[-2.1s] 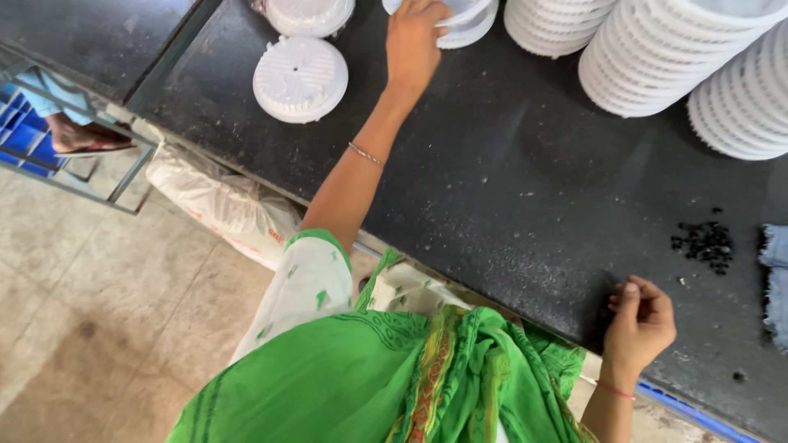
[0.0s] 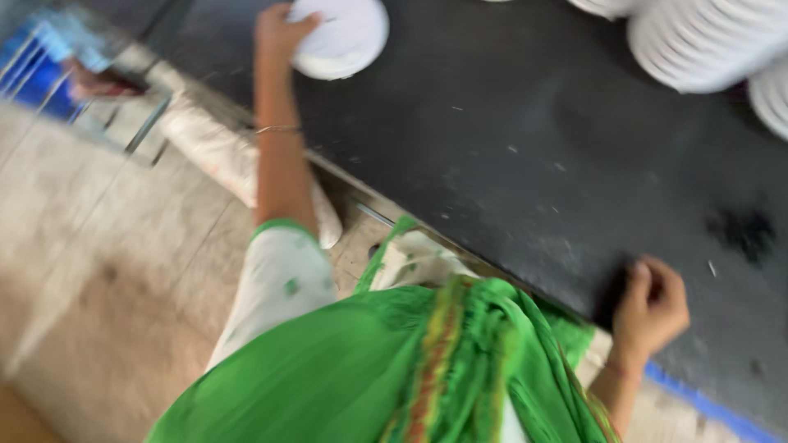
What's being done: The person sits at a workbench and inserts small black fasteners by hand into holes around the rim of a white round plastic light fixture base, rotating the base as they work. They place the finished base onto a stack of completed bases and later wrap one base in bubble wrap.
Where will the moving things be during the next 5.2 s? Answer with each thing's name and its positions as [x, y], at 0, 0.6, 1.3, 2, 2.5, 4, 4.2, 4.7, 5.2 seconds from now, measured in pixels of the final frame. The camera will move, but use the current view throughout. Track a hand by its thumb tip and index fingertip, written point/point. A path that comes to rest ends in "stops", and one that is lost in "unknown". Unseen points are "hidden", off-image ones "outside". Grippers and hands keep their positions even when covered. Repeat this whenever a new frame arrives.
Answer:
white round plastic fixture base: [339, 34] [529, 178] [539, 164] [524, 182] [521, 185] [534, 187] [533, 186] [542, 188] [545, 186]
small metal pin: [712, 267] [712, 267] [712, 267] [658, 253] hidden hidden hidden hidden hidden
left hand: outside [523, 161]/[519, 118] [560, 125]/[573, 116] [543, 136]/[554, 136] [540, 155]/[557, 141] [551, 158]/[552, 152] [550, 158]/[552, 152] [559, 161]/[562, 153] [563, 160]/[568, 146]
right hand: [643, 268]/[641, 264] [607, 260]/[609, 255] [603, 233]/[606, 228] [657, 264]/[664, 257] [630, 246]/[637, 249] [528, 226]/[524, 217] [526, 227]/[522, 216] [538, 236]/[532, 219] [536, 232]/[535, 215]

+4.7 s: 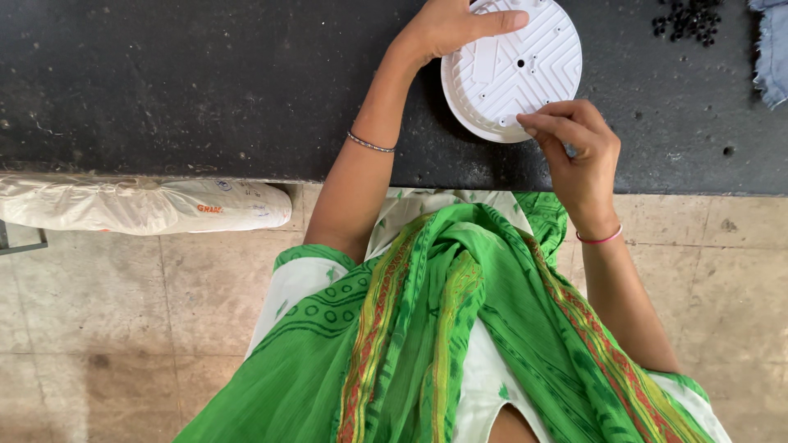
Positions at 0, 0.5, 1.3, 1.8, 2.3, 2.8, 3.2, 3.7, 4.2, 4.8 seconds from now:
white round plastic fixture base: [511, 68] [512, 63] [519, 47] [524, 47] [525, 49] [524, 48] [523, 50] [520, 51] [520, 42] [523, 43]
small metal pin: hidden hidden hidden [515, 99] hidden hidden hidden hidden hidden outside
left hand: [517, 23]/[510, 9] [520, 19]/outside [531, 2]/outside [535, 1]/outside [539, 4]/outside [536, 5]/outside [535, 6]/outside [531, 8]/outside outside outside
right hand: [537, 130]/[526, 116] [531, 126]/[526, 109] [534, 102]/[531, 88] [521, 101]/[517, 91] [524, 106]/[518, 92] [522, 106]/[516, 92] [526, 111]/[512, 97] [521, 115]/[510, 99] [559, 72]/[553, 60] outside

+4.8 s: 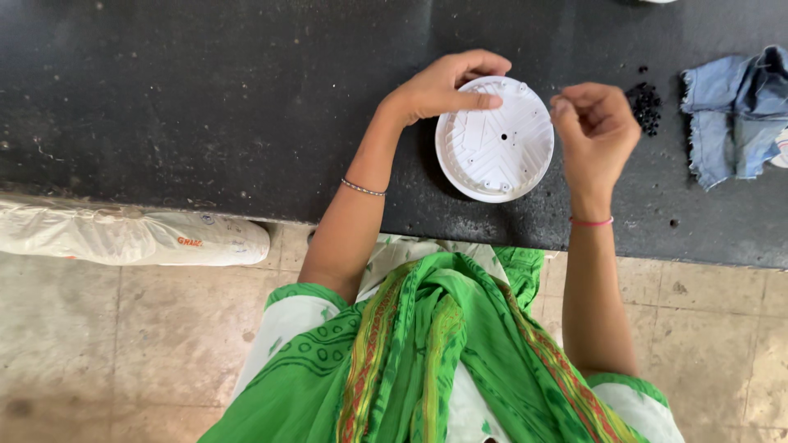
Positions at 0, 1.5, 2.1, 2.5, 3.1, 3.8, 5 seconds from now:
white round plastic fixture base: [495, 138] [485, 155] [491, 163] [490, 164] [486, 167] stops
small metal pin: [557, 91] hidden hidden hidden [501, 111] hidden [500, 117]
left hand: [498, 106]/[507, 69] [477, 150]/[498, 96] [483, 160]/[504, 105] [481, 163]/[501, 107] [478, 165]/[498, 112] [476, 168]/[497, 113] [475, 172]/[493, 118]
right hand: [563, 100]/[570, 94] [514, 110]/[508, 100] [521, 123]/[517, 110] [519, 123]/[515, 114] [508, 120]/[504, 111] [496, 124]/[490, 117] [515, 119]/[506, 117]

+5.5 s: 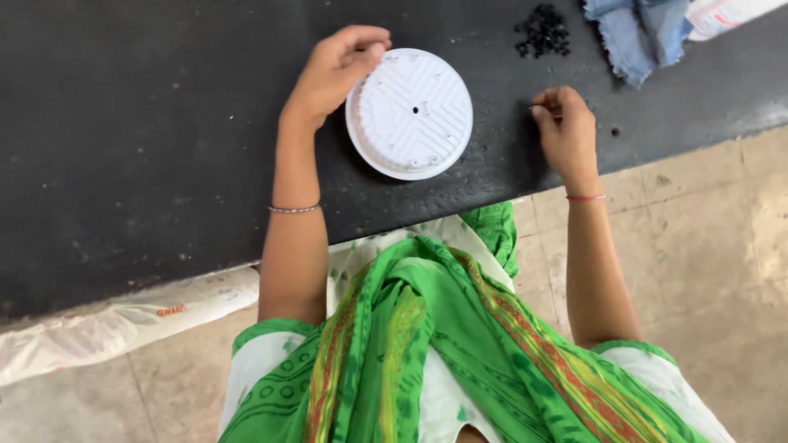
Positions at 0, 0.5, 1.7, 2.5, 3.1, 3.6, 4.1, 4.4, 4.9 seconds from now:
white round plastic fixture base: [409, 113] [409, 113] [409, 113] [409, 113] [409, 113] [409, 113] [409, 113] [402, 101] [406, 87]
small black fastener: hidden hidden [394, 90] [394, 93] [394, 100] [393, 99] [391, 94] [398, 98] [410, 100]
left hand: [380, 52]/[385, 36] [344, 19]/[347, 13] [353, 8]/[351, 2] [358, 14]/[353, 0] [355, 19]/[351, 7] [355, 22]/[351, 10] [351, 20]/outside [358, 111]/[358, 29] [361, 104]/[365, 20]
right hand: [538, 108]/[542, 99] [535, 52]/[540, 48] [407, 93]/[400, 85] [408, 99]/[399, 93] [405, 107]/[400, 97] [402, 102]/[390, 87] [408, 76]/[401, 40] [404, 98]/[378, 8] [408, 81]/[378, 8]

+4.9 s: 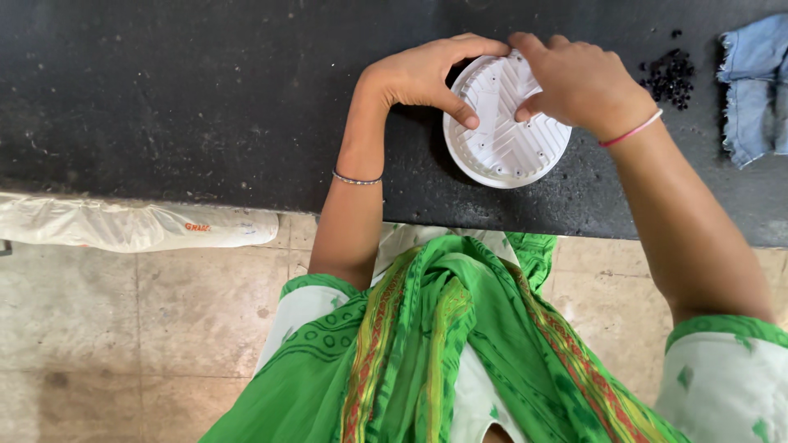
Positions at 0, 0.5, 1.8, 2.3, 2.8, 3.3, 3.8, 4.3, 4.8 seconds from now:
white round plastic fixture base: [507, 118] [525, 151] outside hidden hidden hidden hidden hidden hidden
white round plastic fixture base: hidden [529, 131] [529, 131] [529, 131] [529, 131] [527, 125] [579, 90] [517, 116] [508, 117]
left hand: [469, 129]/[503, 50] [487, 163]/[511, 88] outside unknown
right hand: [520, 121]/[519, 42] [552, 147]/[592, 88] [641, 175]/[636, 171] [642, 172]/[637, 170] [658, 182]/[659, 173] [581, 205]/[582, 190] [644, 162]/[636, 149] [670, 156]/[671, 147] [655, 173]/[662, 169]

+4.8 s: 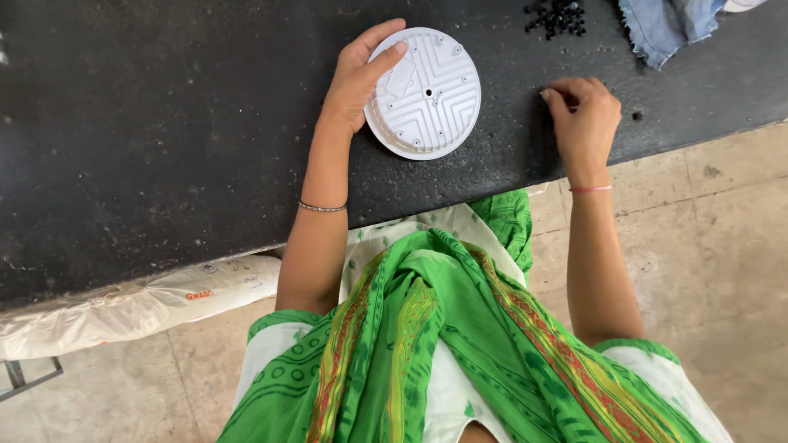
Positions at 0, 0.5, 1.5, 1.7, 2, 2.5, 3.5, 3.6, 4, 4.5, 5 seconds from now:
white round plastic fixture base: [421, 94] [422, 95] [423, 95] [426, 97] [419, 97] [422, 93] [434, 86] stops
small black fastener: hidden hidden hidden hidden hidden hidden [536, 59] [514, 54] [433, 86] stops
right hand: [551, 91]/[556, 86] [579, 43]/[569, 17] [529, 51]/[532, 5] [566, 46]/[562, 9] [583, 71]/[586, 55] [546, 63]/[552, 58] [540, 65]/[544, 51] [519, 65]/[520, 49] [439, 90]/[432, 76] [434, 90]/[428, 80] [443, 89]/[436, 7]

